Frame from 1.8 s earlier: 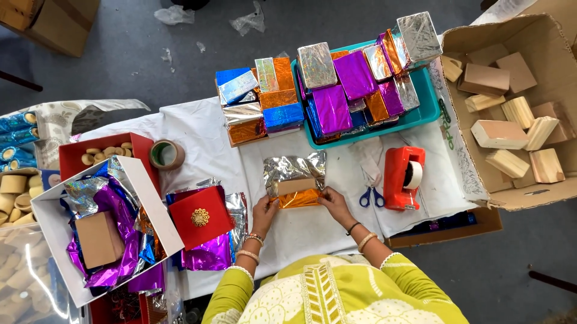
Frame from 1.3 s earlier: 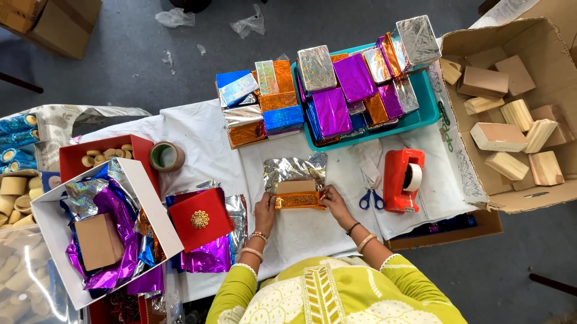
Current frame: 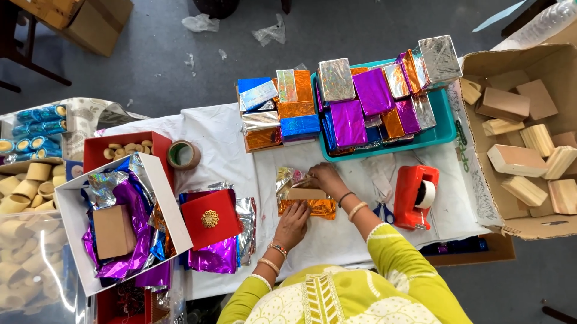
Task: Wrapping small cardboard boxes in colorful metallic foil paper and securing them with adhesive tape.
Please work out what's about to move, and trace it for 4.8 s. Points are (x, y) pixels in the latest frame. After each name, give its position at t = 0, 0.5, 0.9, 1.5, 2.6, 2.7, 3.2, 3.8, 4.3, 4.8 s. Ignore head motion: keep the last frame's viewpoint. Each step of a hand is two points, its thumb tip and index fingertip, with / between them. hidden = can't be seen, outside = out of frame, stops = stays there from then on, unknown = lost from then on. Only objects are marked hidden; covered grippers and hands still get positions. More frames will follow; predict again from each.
left hand: (303, 223)/(308, 206) (303, 223)/(308, 206) (303, 222)/(308, 207) (292, 186)/(292, 172) (298, 206)/(308, 195) (298, 207)/(308, 196) (299, 208)/(309, 197) stops
right hand: (310, 180)/(311, 177) (316, 203)/(308, 194) (314, 213)/(309, 198) (311, 215)/(309, 199) (311, 216)/(312, 201) (312, 216)/(314, 202) (322, 204)/(326, 191) (319, 200)/(322, 197) (339, 184)/(343, 185) (334, 191)/(336, 186)

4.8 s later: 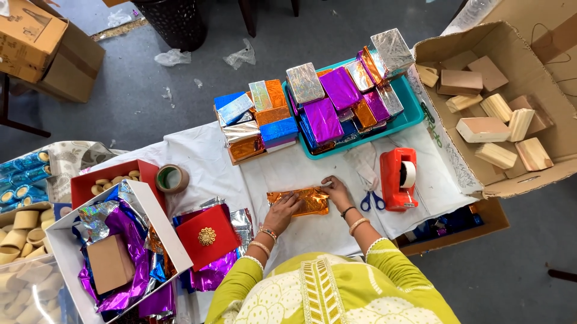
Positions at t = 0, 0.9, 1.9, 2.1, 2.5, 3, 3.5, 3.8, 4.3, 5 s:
right hand: (322, 187)/(323, 182) (317, 204)/(313, 198) (314, 207)/(315, 197) (314, 207)/(315, 198) (317, 209)/(317, 201) (381, 216)/(384, 212) (416, 197)/(418, 196) (411, 194)/(412, 198) (413, 202)/(414, 201) (406, 211)/(408, 211)

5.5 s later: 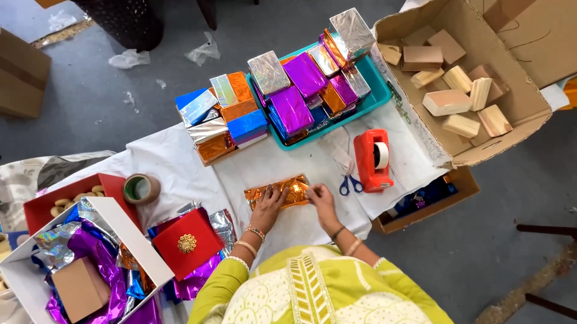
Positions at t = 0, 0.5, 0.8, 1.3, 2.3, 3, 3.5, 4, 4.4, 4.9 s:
left hand: (275, 204)/(284, 187) (276, 203)/(284, 187) (276, 204)/(284, 187) (276, 204)/(284, 188) (266, 205)/(269, 192) (260, 206)/(257, 193) (256, 203)/(245, 192) (259, 207)/(242, 184) (254, 203)/(253, 199) (261, 205)/(262, 196)
right hand: (309, 191)/(310, 189) (293, 189)/(295, 189) (290, 191)/(293, 191) (291, 192)/(302, 190) (280, 200)/(270, 193) stops

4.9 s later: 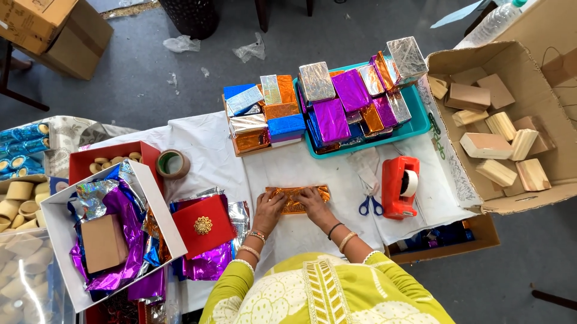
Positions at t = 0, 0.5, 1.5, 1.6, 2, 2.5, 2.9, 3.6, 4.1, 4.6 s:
right hand: (303, 203)/(291, 196) (309, 200)/(300, 192) (414, 207)/(414, 209) (413, 208)/(413, 209) (418, 210)/(413, 211) (416, 212)/(415, 213) (414, 217)/(419, 216) (412, 220)/(412, 220) (403, 221)/(405, 222) (314, 202)/(316, 201)

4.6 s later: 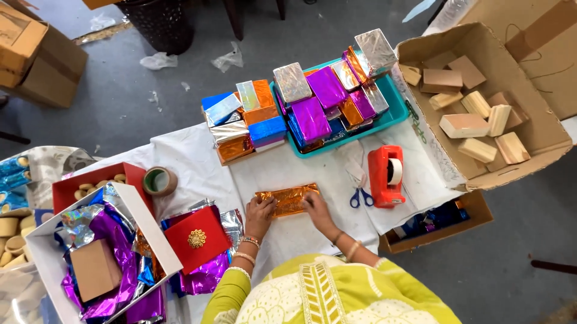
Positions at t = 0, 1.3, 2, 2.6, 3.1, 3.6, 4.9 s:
orange metallic foil sheet: (288, 201) (286, 201) (284, 203) (292, 199) (303, 194) stops
left hand: (274, 209)/(276, 200) (274, 209)/(276, 201) (273, 210)/(275, 202) (294, 219)/(301, 186) (305, 208)/(279, 181) (303, 193)/(300, 184) (297, 193)/(286, 181)
right hand: (302, 201)/(303, 200) (282, 199)/(283, 191) (298, 193)/(303, 190) (309, 224)/(308, 220) (310, 200)/(312, 180) (317, 190)/(314, 181) (310, 187)/(305, 177)

